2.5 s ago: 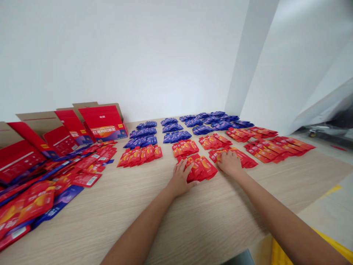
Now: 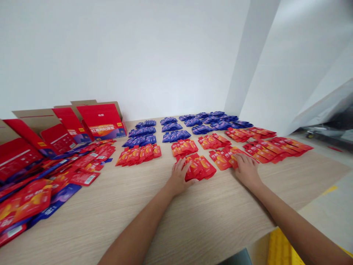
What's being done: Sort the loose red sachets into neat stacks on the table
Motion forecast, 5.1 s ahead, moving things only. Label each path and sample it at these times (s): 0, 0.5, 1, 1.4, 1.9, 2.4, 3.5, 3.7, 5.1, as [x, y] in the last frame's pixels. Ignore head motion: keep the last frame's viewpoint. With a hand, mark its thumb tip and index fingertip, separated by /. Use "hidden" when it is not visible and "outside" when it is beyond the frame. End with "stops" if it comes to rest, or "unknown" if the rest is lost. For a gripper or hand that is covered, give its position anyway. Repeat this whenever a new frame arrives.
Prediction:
left hand: [197, 181]/[191, 163] [197, 180]/[189, 161] [197, 183]/[191, 164] [200, 180]/[192, 162] [199, 180]/[191, 162] [200, 181]/[192, 162] [171, 159]/[174, 157] [168, 159]/[173, 159] [179, 177]/[181, 161]
right hand: [239, 166]/[233, 156] [231, 163]/[226, 152] [202, 167]/[201, 160] [205, 164]/[204, 159] [204, 166]/[203, 164] [204, 167]/[203, 164] [201, 169]/[196, 166] [188, 169]/[185, 166] [212, 155]/[213, 158]

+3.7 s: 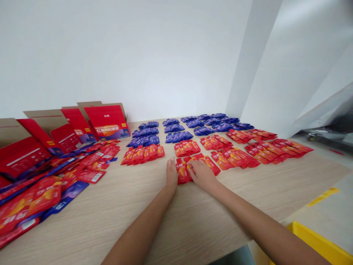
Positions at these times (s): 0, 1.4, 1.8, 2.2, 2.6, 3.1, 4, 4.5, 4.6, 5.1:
fanned pile of red sachets: [195, 167] [199, 167] [200, 167] [200, 167] [199, 167] [197, 167] [200, 167] [202, 168] stops
left hand: [171, 158]/[176, 159] [183, 176]/[185, 161] [185, 177]/[188, 163] [186, 178]/[190, 166] [184, 176]/[189, 164] [184, 176]/[189, 164] [189, 184]/[192, 165] [196, 184]/[196, 167] [198, 185]/[197, 168] [203, 187]/[197, 168]
right hand: [191, 168]/[188, 165] [215, 155]/[216, 158] unknown

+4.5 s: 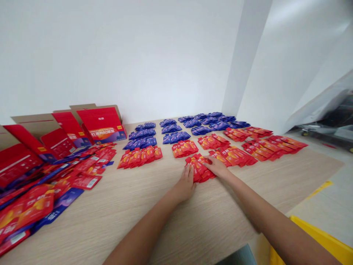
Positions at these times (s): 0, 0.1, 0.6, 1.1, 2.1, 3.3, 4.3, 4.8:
left hand: [195, 185]/[194, 168] [197, 186]/[196, 168] [203, 188]/[196, 168] [202, 187]/[193, 168] [200, 179]/[194, 164] [103, 183]/[91, 178] unknown
right hand: [203, 163]/[202, 158] [205, 164]/[203, 158] [212, 157]/[209, 156] [214, 158]/[210, 158] [220, 157]/[213, 157] [143, 208]/[133, 205] [136, 223]/[128, 219] [137, 225]/[133, 215]

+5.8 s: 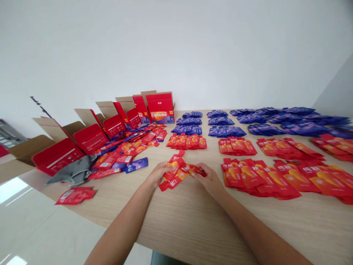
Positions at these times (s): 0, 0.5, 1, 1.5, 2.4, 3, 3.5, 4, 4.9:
bunch of red sachets: [173, 172] [180, 176] [191, 169] [187, 176] [187, 173] [183, 181] [188, 176] [189, 174] [193, 174]
red sachet: [194, 170] [191, 185] [198, 173] hidden hidden hidden hidden hidden hidden
left hand: [176, 169]/[176, 167] [175, 166]/[175, 163] [190, 169]/[188, 162] [185, 164]/[186, 162] [191, 171]/[187, 165] [179, 160]/[182, 164] [132, 159]/[121, 152] [126, 150]/[126, 148] [182, 176]/[184, 182]
right hand: [193, 173]/[191, 171] [188, 177]/[190, 177] [198, 166]/[200, 166] [188, 176]/[192, 161] [186, 183]/[185, 169] [177, 190]/[180, 173] [185, 176]/[185, 171] [187, 175]/[187, 170] [191, 170]/[190, 168]

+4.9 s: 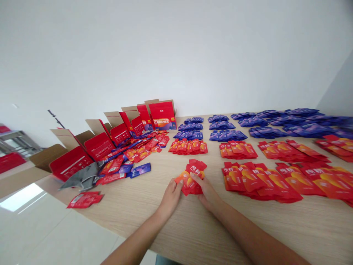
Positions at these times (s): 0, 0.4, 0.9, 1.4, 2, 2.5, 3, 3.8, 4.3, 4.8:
bunch of red sachets: [193, 177] [193, 178] [192, 176] [191, 179] [192, 185] [192, 183] [195, 183] [190, 180] stops
red sachet: hidden hidden [132, 153] [143, 151] [175, 169] hidden hidden hidden hidden hidden
red sachet: hidden hidden hidden hidden hidden hidden hidden [142, 151] [138, 153] [184, 174]
left hand: [183, 180]/[185, 185] [149, 159]/[147, 158] [140, 160]/[133, 153] [139, 154]/[142, 150] [172, 158]/[168, 161] [185, 168]/[187, 170] [200, 209]/[199, 172] [148, 155]/[141, 152] [143, 147]/[142, 146] [177, 171]/[176, 169]

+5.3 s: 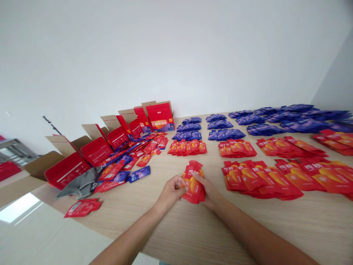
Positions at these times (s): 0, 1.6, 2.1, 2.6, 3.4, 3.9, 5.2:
bunch of red sachets: [194, 183] [187, 190] [188, 188] [187, 187] [194, 184] [195, 179] [189, 178]
left hand: [189, 187]/[184, 185] [173, 157]/[178, 163] [149, 162]/[143, 159] [140, 159]/[143, 160] [194, 197]/[183, 177] [198, 192]/[186, 171] [184, 195]/[186, 168]
right hand: [193, 172]/[191, 174] [187, 181]/[189, 174] [188, 178]/[190, 176] [189, 178]/[190, 175] [196, 169]/[192, 171] unknown

